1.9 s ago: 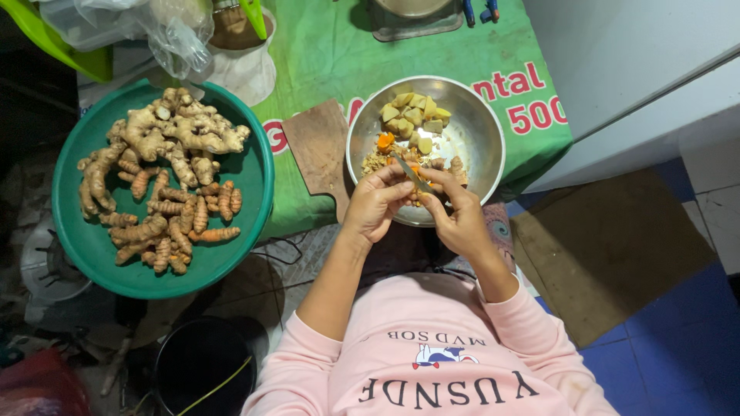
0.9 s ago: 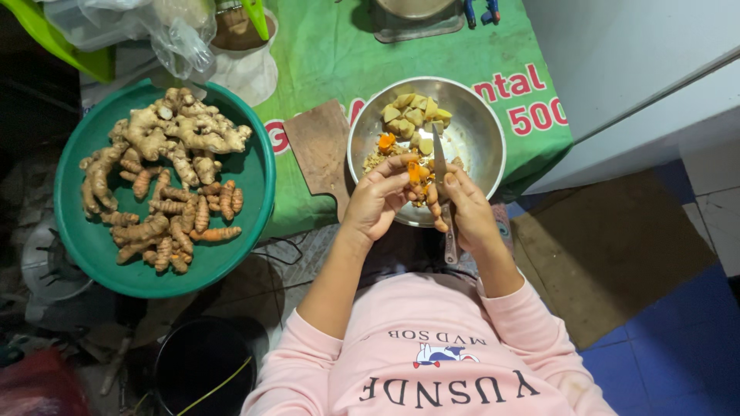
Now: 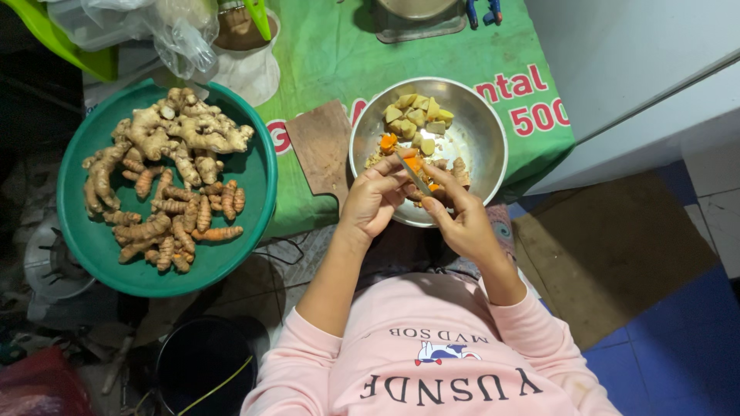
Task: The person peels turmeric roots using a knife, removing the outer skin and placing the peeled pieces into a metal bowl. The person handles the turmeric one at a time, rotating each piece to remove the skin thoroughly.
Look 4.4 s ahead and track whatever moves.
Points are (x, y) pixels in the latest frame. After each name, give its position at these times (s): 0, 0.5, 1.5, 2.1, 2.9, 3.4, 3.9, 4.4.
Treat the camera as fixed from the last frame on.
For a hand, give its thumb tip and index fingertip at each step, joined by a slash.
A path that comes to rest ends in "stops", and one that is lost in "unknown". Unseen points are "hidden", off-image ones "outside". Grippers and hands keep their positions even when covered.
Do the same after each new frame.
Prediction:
small paring knife: (424, 188) (421, 185) (421, 187) (443, 198) (419, 181) (436, 196) (421, 190) (436, 208)
left hand: (402, 177)/(410, 153) (405, 178)/(410, 160) (405, 181)/(411, 162) (403, 173)/(407, 161) (409, 181)/(411, 169) (408, 178)/(412, 161) stops
right hand: (425, 201)/(426, 165) (423, 196)/(420, 169) (422, 198)/(421, 166) (442, 184)/(435, 175) (424, 194)/(428, 169) (435, 196)/(432, 166) (420, 202)/(424, 167) (437, 191)/(427, 172)

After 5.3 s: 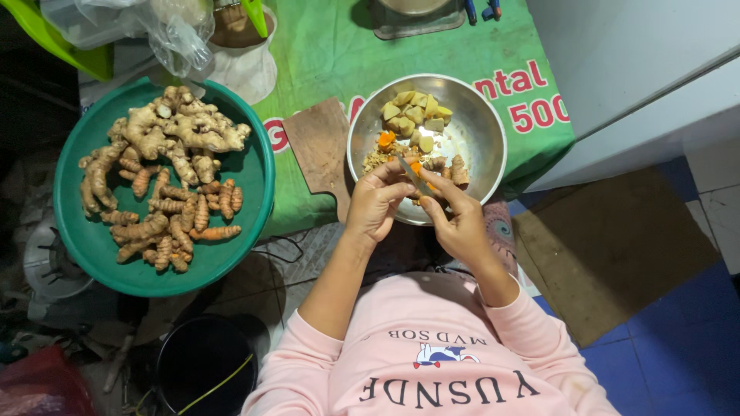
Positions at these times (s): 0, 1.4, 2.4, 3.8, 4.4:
small paring knife: (422, 187) (458, 197) (473, 182) (432, 196) (430, 201)
short turmeric piece: (415, 168) (398, 166) (380, 133) stops
oblong turmeric piece: hidden hidden (399, 155) (418, 171) (418, 178)
left hand: (410, 187)/(412, 164) (397, 177)/(395, 154) (388, 157)/(395, 148) (412, 197)/(416, 160) (409, 186)/(413, 166)
right hand: (424, 200)/(424, 172) (465, 171)/(448, 172) (459, 191)/(467, 157) (435, 210)/(433, 172) (432, 215)/(428, 181)

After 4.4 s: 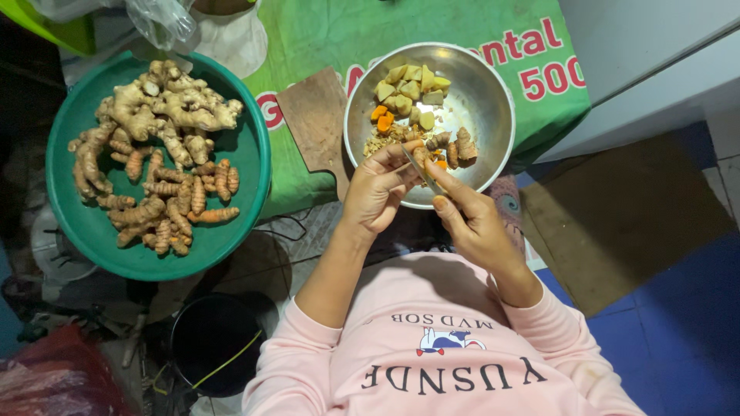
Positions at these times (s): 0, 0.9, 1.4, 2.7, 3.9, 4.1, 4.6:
small paring knife: (434, 185) (426, 180) (427, 175) (431, 176) (453, 190) (446, 187) (428, 179)
left hand: (411, 167)/(415, 145) (411, 167)/(412, 151) (416, 173)/(416, 152) (417, 180)/(420, 161) (410, 167)/(414, 144) stops
right hand: (436, 200)/(431, 163) (431, 201)/(427, 164) (431, 193)/(428, 165) (438, 195)/(432, 170) (452, 172)/(446, 160) (447, 181)/(441, 149) (430, 194)/(427, 157)

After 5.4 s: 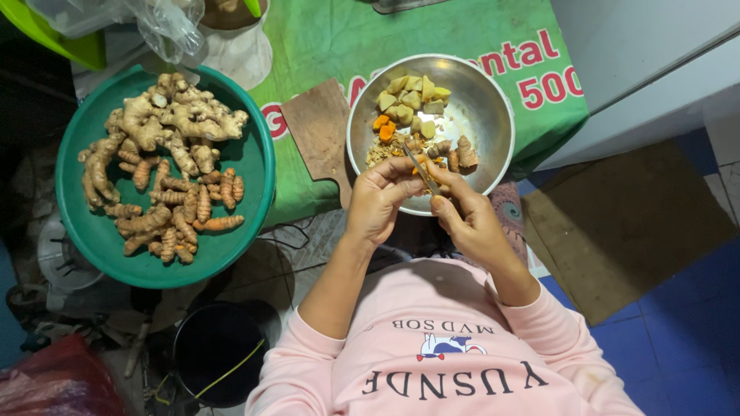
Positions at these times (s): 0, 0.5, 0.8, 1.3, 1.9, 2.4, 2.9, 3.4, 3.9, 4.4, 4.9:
small paring knife: (430, 183) (432, 180) (458, 189) (454, 185) (430, 189) (425, 186) (422, 187) (424, 182) (429, 179) (441, 189) (453, 184)
right hand: (433, 201)/(430, 165) (441, 193)/(435, 177) (471, 175)/(451, 169) (452, 183)/(447, 151) (436, 208)/(433, 167) (429, 203)/(424, 172) (424, 207)/(423, 167) (422, 198)/(426, 169) (430, 197)/(432, 166) (448, 190)/(440, 168) (456, 179)/(452, 172)

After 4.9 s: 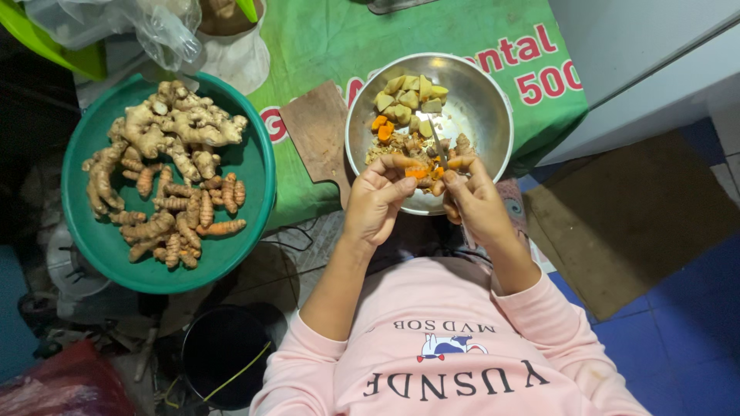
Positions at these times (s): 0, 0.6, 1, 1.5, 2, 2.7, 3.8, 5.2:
small paring knife: (450, 179) (420, 186) (418, 186) (419, 185) (420, 185) (423, 185) (448, 178) (426, 180)
right hand: (452, 174)/(448, 168) (425, 205)/(423, 168) (424, 205)/(421, 168) (424, 205)/(419, 169) (425, 199)/(421, 167) (429, 202)/(423, 171) (453, 176)/(437, 164) (433, 193)/(425, 169)

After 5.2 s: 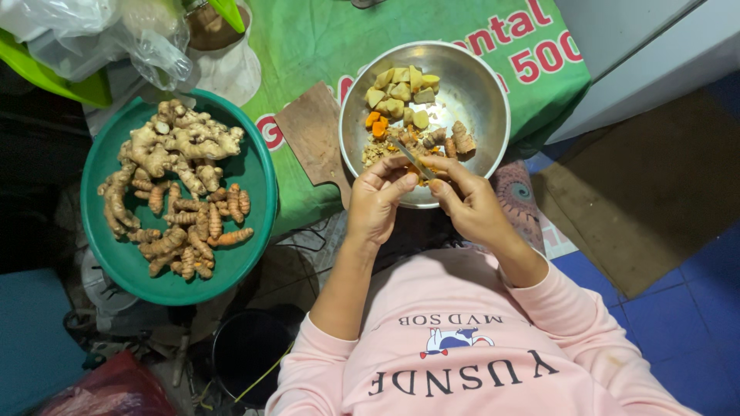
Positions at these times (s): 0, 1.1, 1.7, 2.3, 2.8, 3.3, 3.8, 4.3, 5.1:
small paring knife: (424, 172) (419, 183) (419, 180) (422, 179) (419, 173) (432, 175) (439, 171) (420, 178) (415, 178)
right hand: (433, 185)/(422, 160) (424, 199)/(416, 163) (426, 192)/(419, 167) (426, 189)/(416, 164) (427, 185)/(420, 162) (439, 177)/(428, 158) (447, 168)/(434, 160) (428, 194)/(424, 155) (426, 197)/(417, 166)

